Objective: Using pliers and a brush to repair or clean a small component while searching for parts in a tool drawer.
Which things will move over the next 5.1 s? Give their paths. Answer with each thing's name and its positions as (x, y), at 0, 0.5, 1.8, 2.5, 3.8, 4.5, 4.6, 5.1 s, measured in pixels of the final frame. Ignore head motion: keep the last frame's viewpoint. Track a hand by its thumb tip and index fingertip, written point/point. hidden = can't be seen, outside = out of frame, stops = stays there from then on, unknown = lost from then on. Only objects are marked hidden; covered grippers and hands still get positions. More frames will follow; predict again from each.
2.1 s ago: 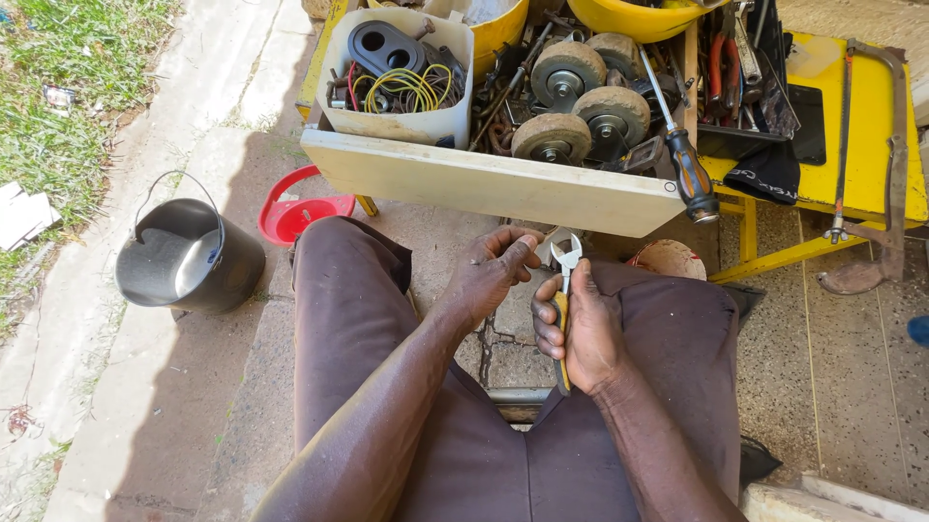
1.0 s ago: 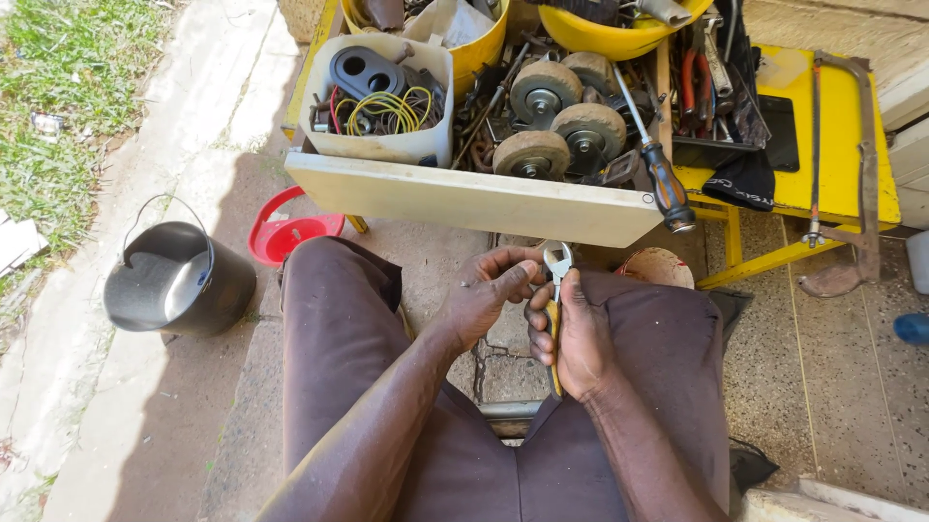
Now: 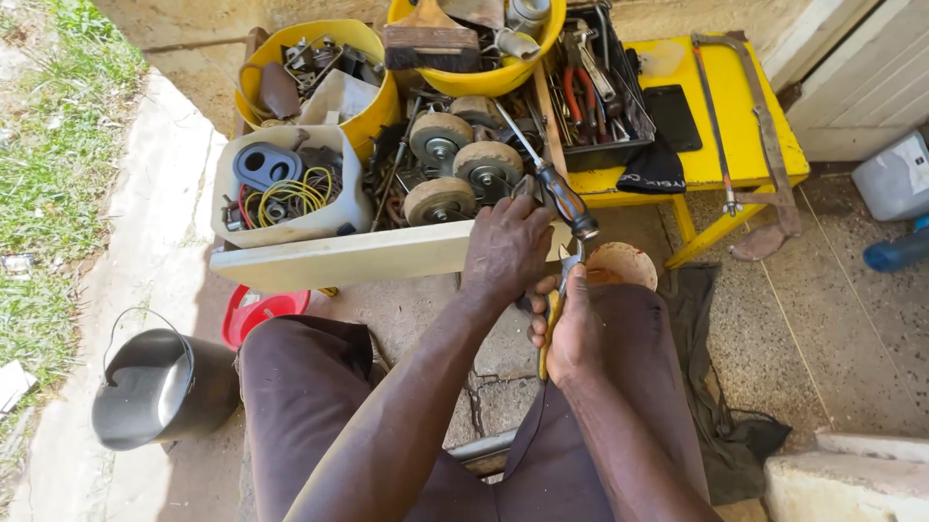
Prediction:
metal diagonal cutting pliers: (563, 281) (518, 298) (490, 315) stops
yellow and black pliers handle grip: (549, 334) (523, 357) (503, 372) (503, 370) (493, 382) (502, 381) stops
left hand: (552, 230)/(548, 224) (485, 271)/(482, 260) (474, 293)/(472, 282) (459, 290)/(470, 289) (466, 291)/(474, 292) stops
right hand: (583, 267)/(544, 287) (532, 282)/(501, 314) (499, 300)/(475, 330) (496, 302)/(475, 330) (491, 306)/(458, 327) (496, 305)/(473, 334) (501, 300)/(473, 333) (495, 306)/(473, 334)

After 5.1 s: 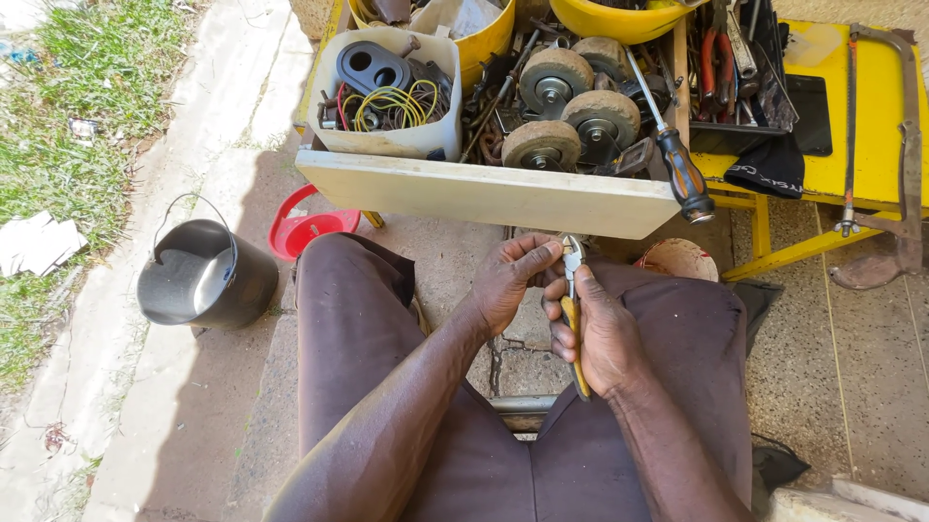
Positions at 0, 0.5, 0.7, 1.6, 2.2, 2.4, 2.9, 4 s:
metal diagonal cutting pliers: (570, 280) (570, 279) (571, 277) (555, 271) (545, 273) (537, 264) (509, 259) (509, 272)
yellow and black pliers handle grip: (573, 347) (572, 347) (572, 345) (559, 335) (573, 347) (567, 346) (523, 296) (518, 318)
left hand: (561, 248)/(565, 251) (560, 250)/(565, 251) (560, 248)/(567, 249) (542, 240)/(545, 241) (554, 237)/(571, 250) (547, 230)/(561, 244) (520, 225)/(529, 242) (524, 234)/(528, 260)
right hand: (583, 268)/(550, 291) (583, 269)/(548, 287) (581, 271)/(549, 285) (543, 297)/(529, 278) (540, 289)/(547, 326) (525, 274)/(543, 309) (516, 290)/(501, 298) (504, 330)/(524, 336)

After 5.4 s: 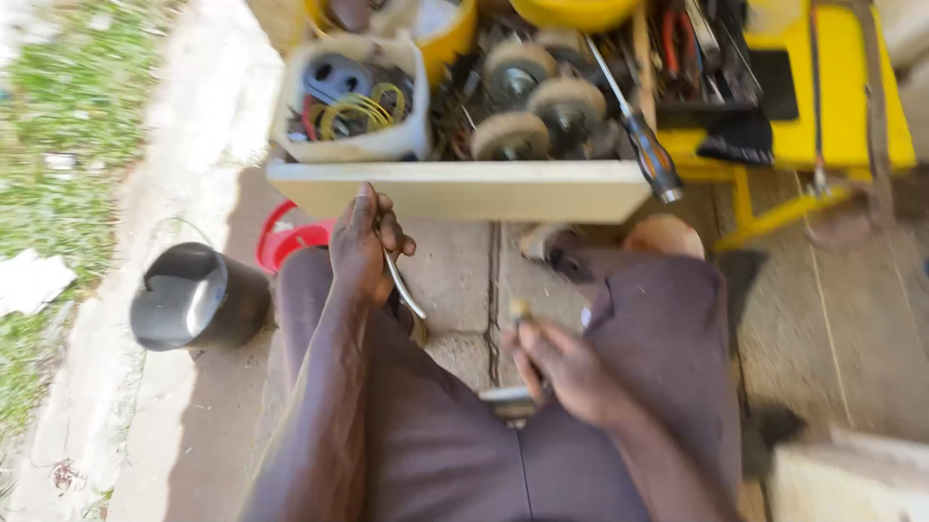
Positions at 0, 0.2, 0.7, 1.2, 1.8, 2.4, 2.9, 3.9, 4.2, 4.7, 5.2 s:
metal diagonal cutting pliers: (390, 264) (439, 272) (452, 278) (452, 278) (453, 274) (456, 275) (439, 266) (423, 251) (419, 250) (465, 238) (483, 244)
yellow and black pliers handle grip: (528, 336) (528, 311) (542, 298) (549, 309) (559, 298) (572, 195) (478, 151) (420, 155) (419, 164) stops
left hand: (364, 186)/(390, 207) (418, 201)/(444, 222) (450, 222)/(470, 238) (451, 225)/(470, 241) (450, 224)/(473, 239) (452, 225)/(477, 240) (431, 218)/(459, 232) (407, 204)/(437, 216) (400, 208)/(431, 215) (430, 222)/(474, 207) (464, 228)/(456, 209)
right hand: (526, 333)/(501, 354) (536, 297)/(495, 289) (526, 320)/(541, 295) (539, 302)/(534, 287) (581, 295)/(548, 268) (570, 217)/(564, 185) (489, 165)/(476, 139) (428, 149)/(417, 133) (438, 163)/(418, 157) (491, 282)/(488, 276) (510, 279)/(494, 280)

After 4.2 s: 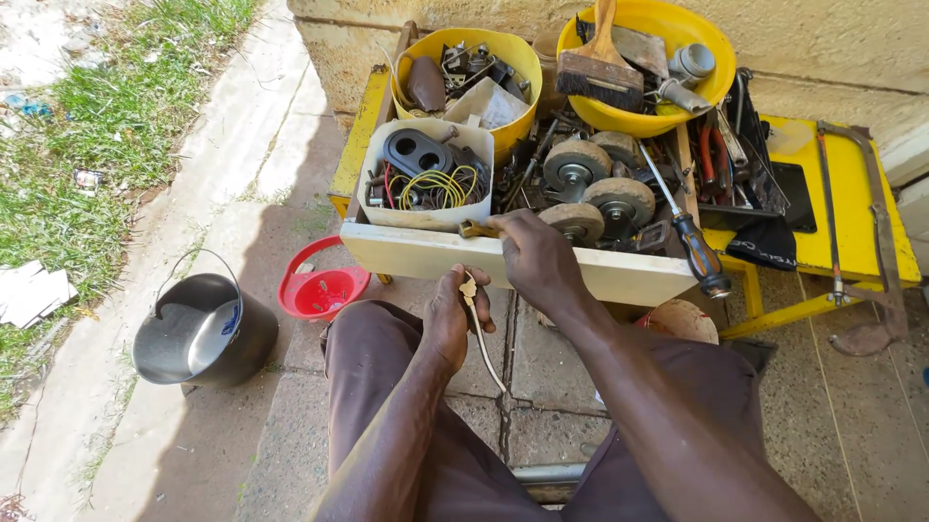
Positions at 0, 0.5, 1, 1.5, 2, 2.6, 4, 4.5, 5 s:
metal diagonal cutting pliers: (473, 310) (523, 305) (533, 310) (522, 316) (529, 320) (532, 321) (587, 314) (659, 221) (652, 227)
left hand: (460, 268)/(488, 278) (496, 289)/(534, 276) (519, 294)/(510, 274) (502, 283)/(510, 289) (529, 307)/(524, 299) (542, 313)/(527, 297) (604, 291)/(618, 289) (666, 210)/(697, 228) (675, 229)/(688, 249)
right hand: (504, 233)/(484, 225) (544, 349)/(537, 342) (557, 346)/(540, 346) (553, 345)/(534, 353) (552, 347)/(535, 353) (551, 344)/(531, 356) (590, 320)/(562, 327) (804, 238)/(780, 246) (732, 167)/(738, 168)

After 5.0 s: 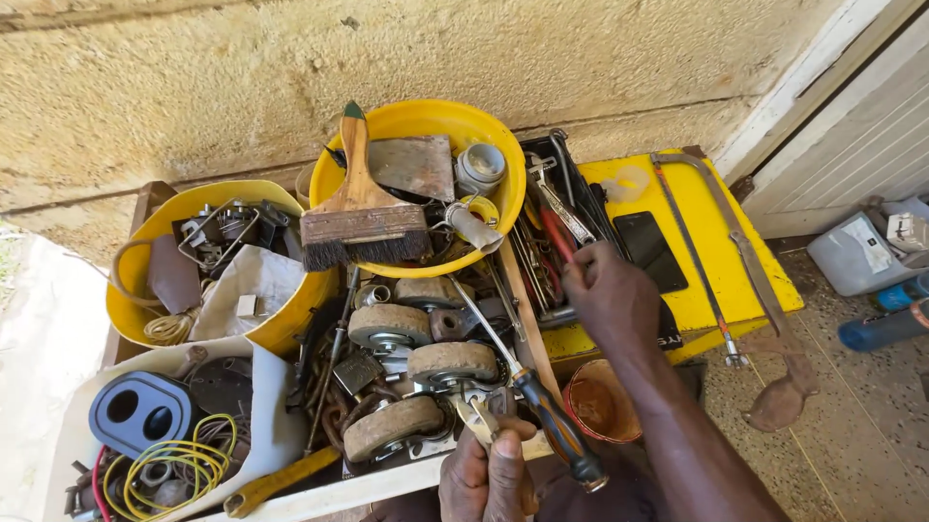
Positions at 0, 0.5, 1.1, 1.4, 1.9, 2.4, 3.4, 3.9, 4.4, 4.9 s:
metal diagonal cutting pliers: (482, 423) (485, 427) (491, 425) (489, 428) (487, 425) (489, 425) outside outside outside outside
red-handled needle-nose pliers: (556, 229) (555, 230) (554, 228) (548, 230) (552, 237) (550, 249) outside outside outside outside
left hand: (507, 428)/(538, 434) (509, 433)/(536, 435) (510, 430)/(535, 436) (509, 433)/(535, 435) (507, 434)/(533, 434) (505, 439)/(528, 419) outside outside outside outside
right hand: (570, 269)/(579, 265) (537, 297)/(538, 276) (544, 291)/(552, 290) (538, 284)/(552, 278) (589, 246)/(597, 240) (575, 274)/(548, 283) outside outside outside outside

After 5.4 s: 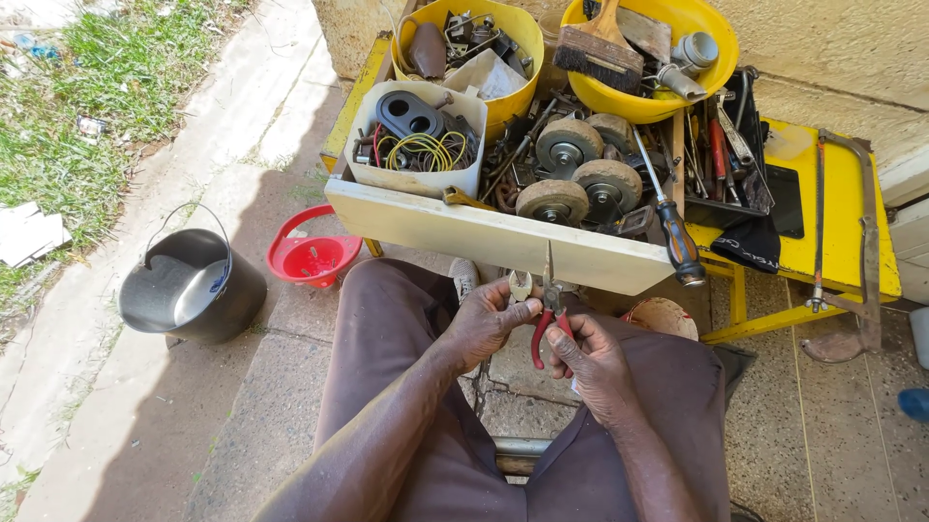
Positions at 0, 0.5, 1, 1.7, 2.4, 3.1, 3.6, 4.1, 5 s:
metal diagonal cutting pliers: (518, 294) (517, 292) (511, 284) (509, 301) (508, 306) (509, 311) (519, 297) (516, 297) (509, 300)
red-handled needle-nose pliers: (552, 304) (546, 316) (588, 318) (570, 309) (526, 329) (528, 327) (552, 314) (553, 310) (551, 303)
left hand: (542, 304)/(543, 294) (541, 304)/(541, 291) (524, 284)/(532, 284) (507, 287)/(532, 276) (505, 285)/(527, 275) (509, 302)/(536, 273) (528, 302)/(529, 268) (527, 296)/(526, 271) (518, 285)/(514, 272)
right hand: (550, 332)/(548, 331) (550, 329)/(554, 348) (607, 312)/(593, 356) (552, 340)/(550, 346) (535, 377)/(510, 360) (534, 350)/(517, 360) (536, 332)/(539, 352) (529, 349)/(534, 345) (537, 335)/(536, 338)

